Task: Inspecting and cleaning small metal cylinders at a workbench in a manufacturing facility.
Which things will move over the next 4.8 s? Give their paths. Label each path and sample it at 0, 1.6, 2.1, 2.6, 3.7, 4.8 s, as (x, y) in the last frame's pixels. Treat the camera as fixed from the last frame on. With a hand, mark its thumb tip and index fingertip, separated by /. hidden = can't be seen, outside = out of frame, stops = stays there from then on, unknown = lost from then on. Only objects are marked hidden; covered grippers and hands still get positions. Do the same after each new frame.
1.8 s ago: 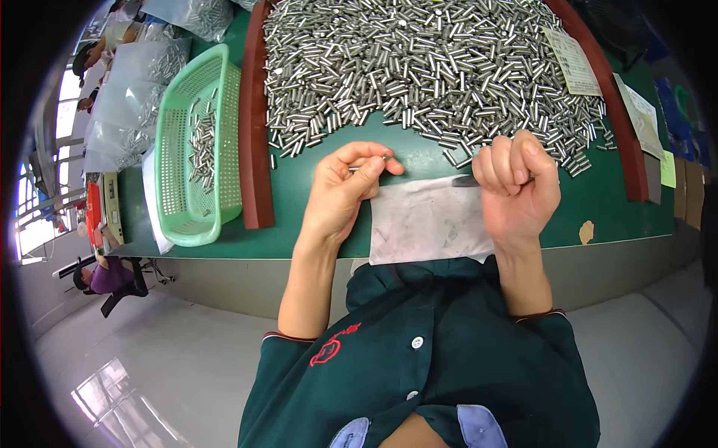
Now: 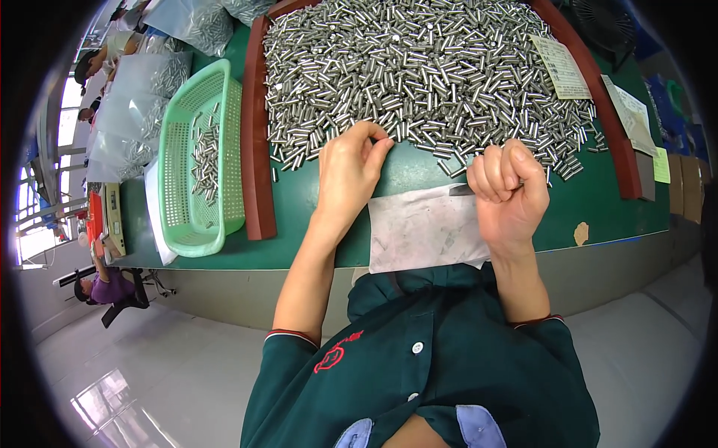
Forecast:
flat metal scraper blade: hidden (461, 192) (461, 193) hidden (423, 214) (420, 218)
small metal cylinder: hidden hidden hidden (383, 146) (406, 216) (407, 219)
left hand: (385, 144)/(378, 143) (379, 134)/(378, 140) (387, 149)/(387, 136) (379, 148)/(381, 149) (398, 221)/(393, 220) (399, 224)/(394, 226)

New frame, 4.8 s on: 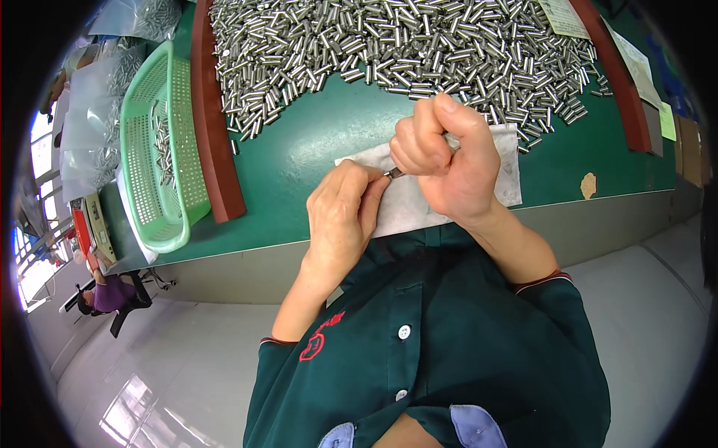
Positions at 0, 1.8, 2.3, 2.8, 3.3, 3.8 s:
left hand: (377, 182)/(371, 184) (166, 134)/(146, 126) (355, 88)/(347, 79) (346, 95)/(346, 88) (345, 94)/(356, 82) (354, 101)/(362, 88)

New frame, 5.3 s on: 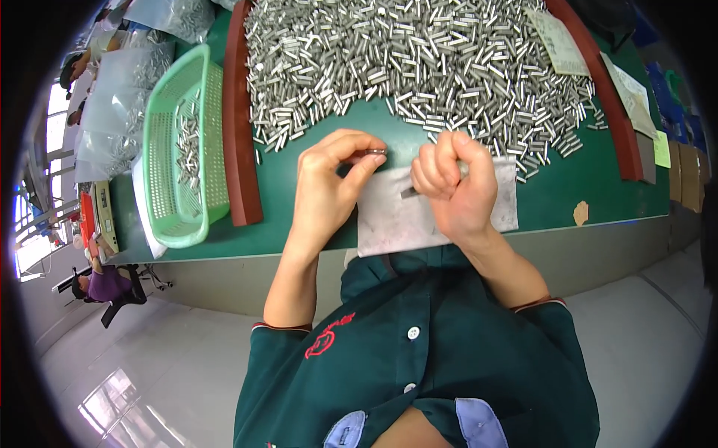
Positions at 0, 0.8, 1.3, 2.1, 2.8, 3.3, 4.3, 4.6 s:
small metal cylinder: (376, 151) (384, 202) (385, 201) (389, 200) (356, 182) hidden hidden hidden
small metal cylinder: hidden hidden hidden hidden hidden (351, 111) (386, 180) (394, 198)
left hand: (373, 159)/(373, 149) (386, 205)/(383, 198) (386, 204)/(384, 197) (386, 203)/(384, 194) (350, 182)/(363, 177) (352, 120)/(340, 115) (378, 184)/(376, 183) (386, 205)/(378, 203)
right hand: (452, 138)/(453, 182) (446, 144)/(454, 187) (448, 141)/(454, 185) (420, 167)/(431, 201) (423, 166)/(431, 205) unknown

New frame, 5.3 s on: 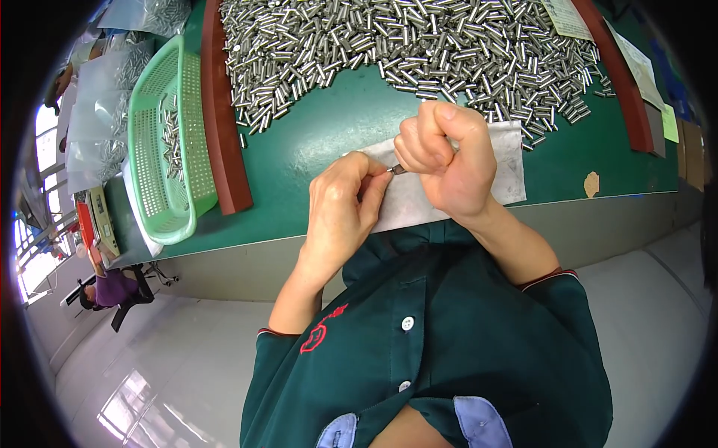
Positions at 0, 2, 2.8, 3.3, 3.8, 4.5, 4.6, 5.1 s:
flat metal scraper blade: (398, 169) hidden hidden hidden hidden (389, 174) (386, 173) (383, 168)
left hand: (379, 178)/(371, 178) (359, 100)/(347, 91) unknown

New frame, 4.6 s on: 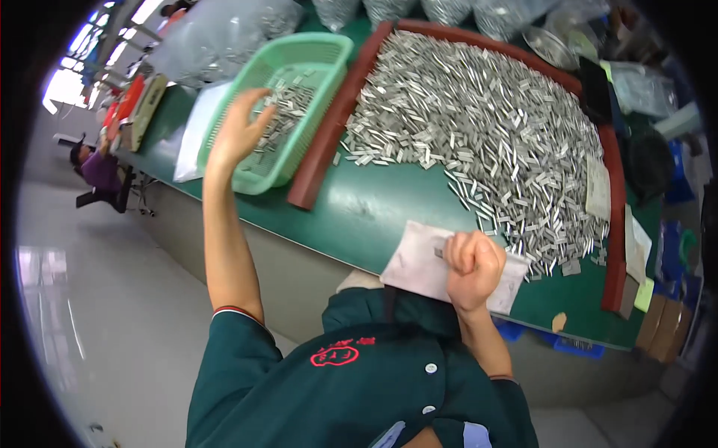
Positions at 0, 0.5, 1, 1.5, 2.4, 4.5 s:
small metal cylinder: hidden hidden hidden hidden (414, 196) (426, 240)
left hand: (269, 108)/(264, 92) (424, 174)/(422, 166) (417, 170)/(417, 163) (411, 182)/(412, 177) (407, 198)/(411, 194) (419, 243)/(420, 236)

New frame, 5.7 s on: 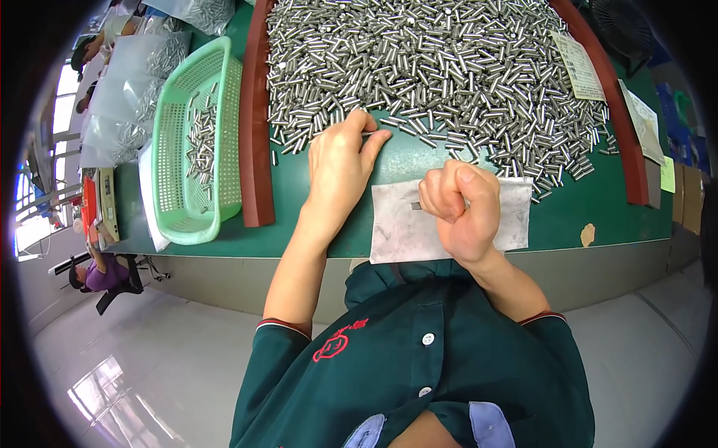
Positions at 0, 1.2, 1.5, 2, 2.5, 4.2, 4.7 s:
small metal cylinder: hidden hidden hidden hidden hidden (367, 136) (351, 131)
left hand: (381, 136)/(366, 131) (392, 202)/(387, 195) (394, 205)/(388, 201) (394, 206)/(389, 204) (393, 206)/(388, 204) (359, 140)/(371, 132) (340, 123)/(363, 124)
right hand: (460, 167)/(457, 210) (466, 163)/(461, 207) (476, 165)/(468, 207) (462, 162)/(462, 205) (451, 164)/(445, 207) unknown

